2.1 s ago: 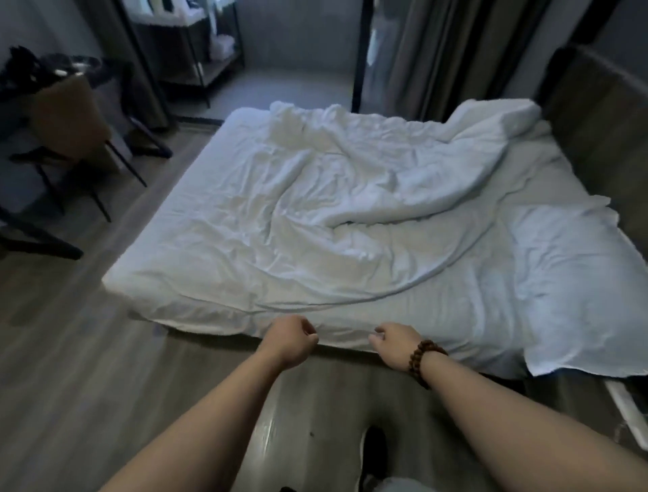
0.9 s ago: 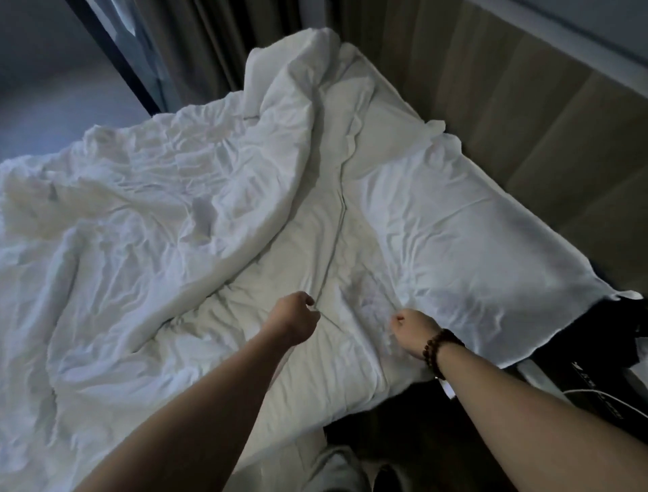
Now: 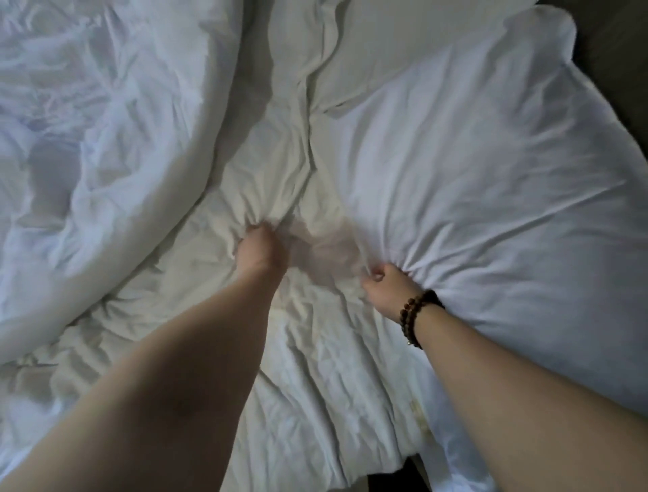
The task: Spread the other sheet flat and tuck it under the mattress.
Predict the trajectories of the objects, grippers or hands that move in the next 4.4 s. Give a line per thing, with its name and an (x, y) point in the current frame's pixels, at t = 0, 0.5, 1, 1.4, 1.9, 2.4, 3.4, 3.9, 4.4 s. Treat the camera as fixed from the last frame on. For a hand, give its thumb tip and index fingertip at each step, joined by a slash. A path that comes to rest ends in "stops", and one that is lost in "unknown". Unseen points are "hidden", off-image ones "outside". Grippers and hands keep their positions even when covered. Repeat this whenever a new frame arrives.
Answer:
white duvet sheet: (142, 193) outside outside hidden hidden hidden hidden hidden outside
left hand: (274, 244)/(269, 234) (148, 219)/(171, 242) outside outside/(102, 468) outside unknown
right hand: (358, 270)/(370, 275) (331, 231)/(337, 266) (326, 166)/(333, 178) outside/(354, 443) unknown

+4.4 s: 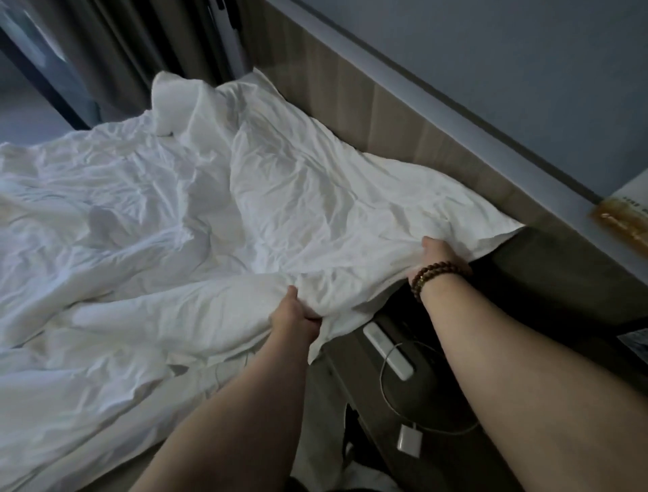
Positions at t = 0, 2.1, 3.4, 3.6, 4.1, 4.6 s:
white duvet sheet: (202, 228) (15, 339) outside outside outside outside
left hand: (300, 279)/(301, 292) outside/(11, 462) outside outside outside outside
right hand: (418, 243)/(416, 248) (186, 390)/(185, 389) outside outside outside outside

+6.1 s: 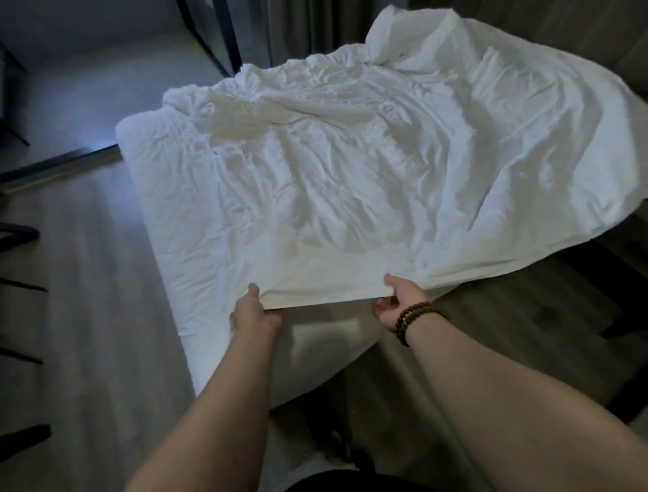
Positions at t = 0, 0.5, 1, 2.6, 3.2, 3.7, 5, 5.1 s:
white duvet sheet: (390, 178) (373, 198) (295, 201) (48, 207) (35, 235) (41, 243) (113, 197) (113, 194)
right hand: (379, 277)/(377, 281) (318, 331)/(312, 330) (331, 336)/(326, 326) (19, 402)/outside (52, 473)/outside (30, 482)/(47, 469) unknown

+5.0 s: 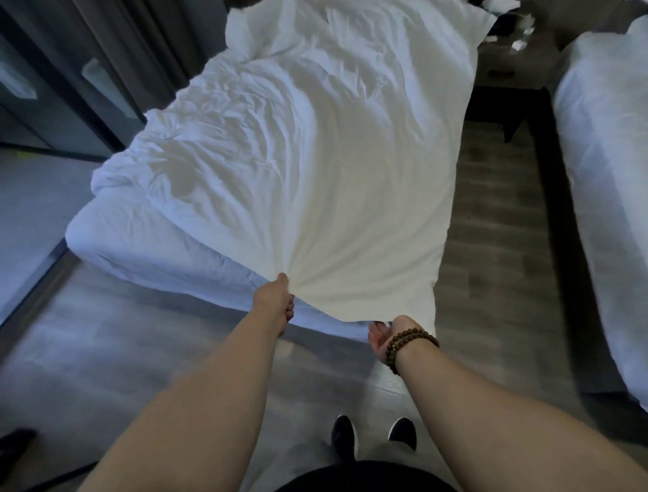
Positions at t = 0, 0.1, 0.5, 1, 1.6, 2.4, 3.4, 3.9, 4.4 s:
white duvet sheet: (314, 142) (312, 141) (243, 142) (227, 125) (234, 134) (193, 133) (180, 129) (160, 136) (158, 142)
left hand: (285, 278)/(289, 292) (291, 276)/(294, 289) (277, 280)/(278, 286) (256, 241)/(260, 249) (207, 246)/(215, 257) (180, 233)/(179, 239) (174, 229)/(176, 235) (131, 230)/(131, 243) (124, 250)/(133, 269)

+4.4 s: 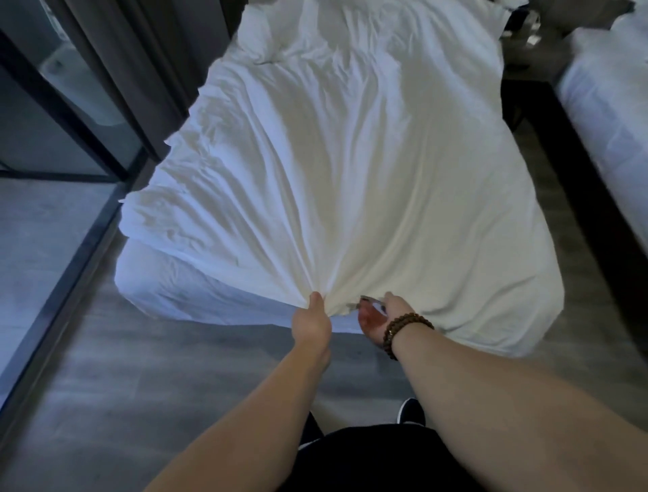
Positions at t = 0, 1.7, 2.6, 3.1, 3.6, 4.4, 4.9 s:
white duvet sheet: (349, 157) (374, 179) (307, 179) (279, 174) (327, 176) (226, 145) (216, 145)
left hand: (315, 294)/(325, 314) (302, 332)/(316, 351) (290, 310)/(294, 309) (228, 298)/(215, 306) (222, 304)/(223, 305) (160, 253)/(163, 253) (109, 224)/(139, 239)
right hand: (380, 297)/(375, 304) (421, 342)/(418, 352) (329, 316)/(315, 325) (345, 319)/(335, 318) (286, 300)/(267, 319) (257, 271)/(255, 280) (251, 272)/(249, 274)

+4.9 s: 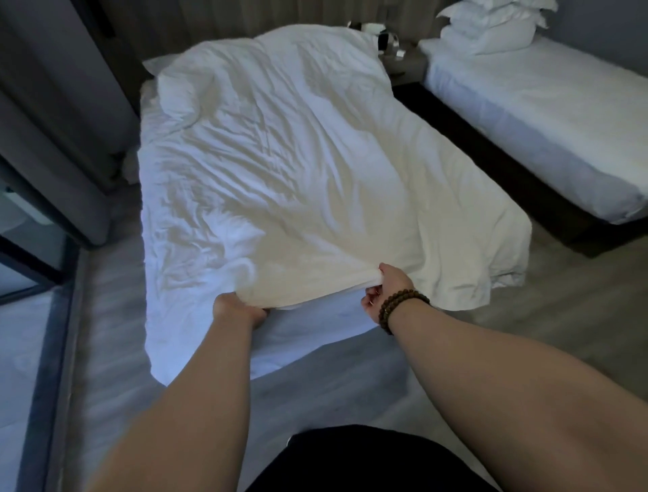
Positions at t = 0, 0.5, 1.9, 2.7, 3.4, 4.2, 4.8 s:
white duvet sheet: (304, 172) (304, 188) (191, 208) (189, 230) (175, 242) (56, 248) (34, 228)
left hand: (215, 283)/(233, 293) (247, 329)/(253, 331) (110, 348)/(116, 343) (94, 364)/(97, 363) (25, 407)/(24, 402) outside outside
right hand: (374, 267)/(369, 272) (382, 303)/(375, 306) (253, 334)/(248, 335) (153, 352)/(149, 354) (143, 378)/(137, 383) (45, 392)/(43, 390) (20, 389)/(17, 386)

